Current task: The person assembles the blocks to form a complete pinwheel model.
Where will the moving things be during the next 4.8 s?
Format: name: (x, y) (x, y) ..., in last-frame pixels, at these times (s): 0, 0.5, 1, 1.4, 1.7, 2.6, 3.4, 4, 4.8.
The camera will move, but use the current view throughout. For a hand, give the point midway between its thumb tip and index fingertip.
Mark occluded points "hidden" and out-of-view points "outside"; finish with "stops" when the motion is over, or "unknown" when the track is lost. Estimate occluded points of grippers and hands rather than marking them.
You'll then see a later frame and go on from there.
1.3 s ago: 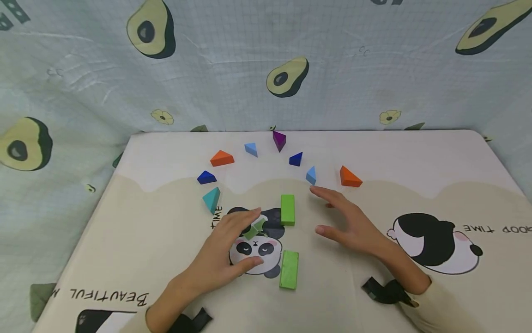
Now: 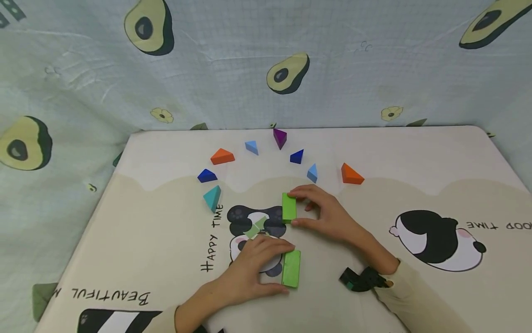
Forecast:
green rectangular block: (289, 207) (287, 206) (279, 199) stops
green rectangular block: (291, 268) (291, 268) (291, 268) (291, 268) (292, 268) (282, 244) (279, 234) stops
left hand: (289, 269) (289, 268) (289, 268) (290, 270) (290, 269) (278, 246) (276, 237) stops
right hand: (286, 209) (285, 208) (277, 202) stops

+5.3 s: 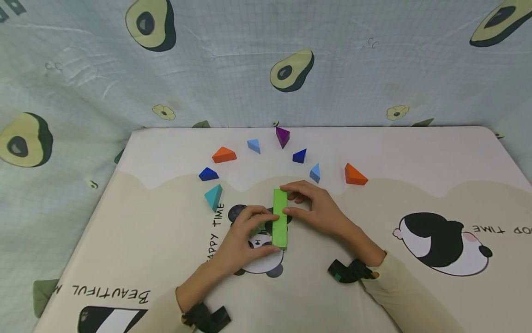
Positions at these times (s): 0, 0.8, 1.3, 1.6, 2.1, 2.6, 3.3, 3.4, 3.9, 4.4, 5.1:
light blue triangular block: (315, 172) (315, 172) (315, 172) (315, 172) (314, 172) (305, 172) (289, 174) (286, 175) (278, 181) stops
left hand: (276, 233) (280, 218) stops
right hand: (279, 199) (311, 167) (311, 169) (312, 170) (312, 169) (304, 167) (286, 170) (283, 171) (276, 178) stops

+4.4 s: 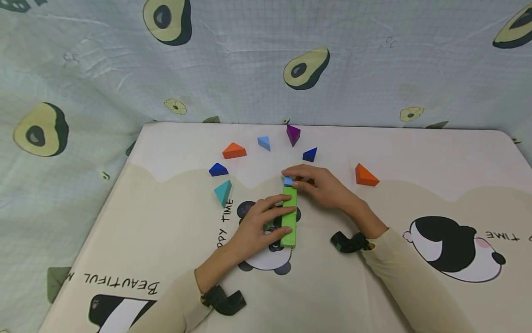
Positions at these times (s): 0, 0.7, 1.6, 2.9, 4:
right hand: (285, 179) (284, 179) (283, 179) (347, 161) (358, 174)

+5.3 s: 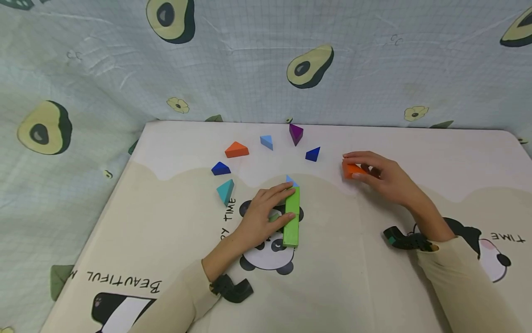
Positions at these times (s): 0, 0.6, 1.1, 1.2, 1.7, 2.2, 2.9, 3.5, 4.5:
orange triangular block: (352, 170) (329, 173) (314, 179) (311, 180) (304, 182) (303, 181) (299, 180) stops
right hand: (347, 170) (323, 172) (306, 178) (303, 179) (297, 181) stops

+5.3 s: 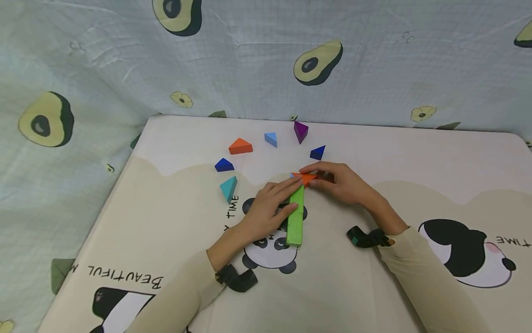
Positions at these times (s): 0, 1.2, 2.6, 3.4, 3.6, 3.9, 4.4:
dark blue triangular block: (318, 154) (316, 154) (318, 153) (308, 158) (303, 163) (300, 167) (299, 169)
right hand: (303, 178) (316, 156) (318, 149) (308, 153) (304, 159) (300, 164) (299, 166)

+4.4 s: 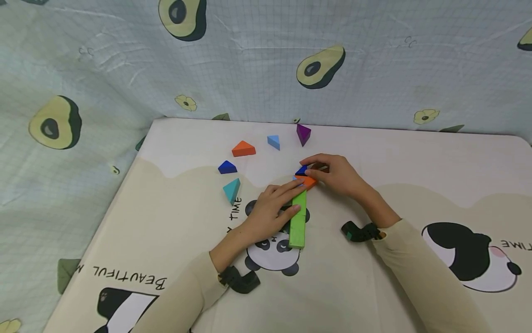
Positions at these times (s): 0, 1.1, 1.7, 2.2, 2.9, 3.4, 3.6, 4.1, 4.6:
right hand: (301, 169) (298, 171) (298, 171) (298, 170) (300, 169) (306, 141) (307, 132) (302, 131) (299, 134)

